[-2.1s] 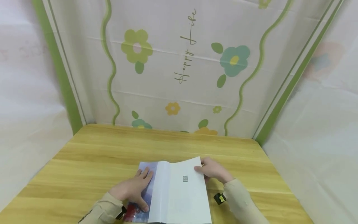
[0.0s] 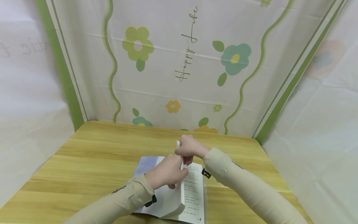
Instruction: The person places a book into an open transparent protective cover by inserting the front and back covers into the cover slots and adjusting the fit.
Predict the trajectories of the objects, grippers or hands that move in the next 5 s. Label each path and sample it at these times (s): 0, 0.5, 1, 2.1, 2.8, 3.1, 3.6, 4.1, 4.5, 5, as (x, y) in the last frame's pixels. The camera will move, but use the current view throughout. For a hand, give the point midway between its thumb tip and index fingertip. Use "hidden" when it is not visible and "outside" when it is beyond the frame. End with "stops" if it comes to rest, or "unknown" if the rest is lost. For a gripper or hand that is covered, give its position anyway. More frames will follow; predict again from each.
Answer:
book with blue cover: (170, 194) (172, 191) (171, 188) (168, 184) (167, 183) (167, 184) (165, 186) stops
left hand: (185, 168) (180, 174) (175, 172) (162, 169) (165, 165) (167, 164) (156, 167) (151, 167) (144, 168) (135, 173)
right hand: (181, 156) (179, 150) (197, 154) (188, 161) (176, 161) (167, 164) (173, 179) (183, 183) stops

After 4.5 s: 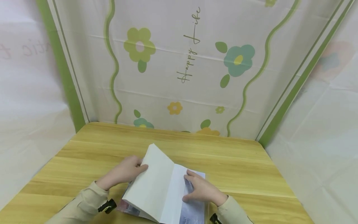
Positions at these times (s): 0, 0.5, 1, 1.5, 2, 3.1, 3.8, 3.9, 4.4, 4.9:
left hand: (145, 172) (136, 177) (132, 182) (132, 186) (132, 184) (162, 181) (173, 178) (174, 181) stops

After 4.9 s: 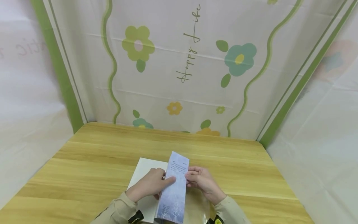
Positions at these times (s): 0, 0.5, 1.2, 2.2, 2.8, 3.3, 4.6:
right hand: (184, 176) (183, 177) (183, 179) (183, 181) (183, 184) (184, 185) (187, 193)

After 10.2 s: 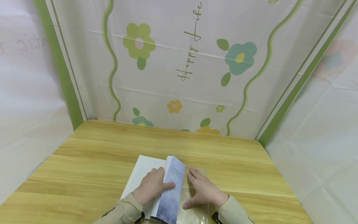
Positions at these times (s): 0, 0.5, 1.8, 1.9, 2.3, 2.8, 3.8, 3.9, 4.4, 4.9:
left hand: (169, 184) (169, 185) (171, 189) (170, 190) (169, 192) (169, 191) (168, 192) (169, 193) (170, 192) (167, 193)

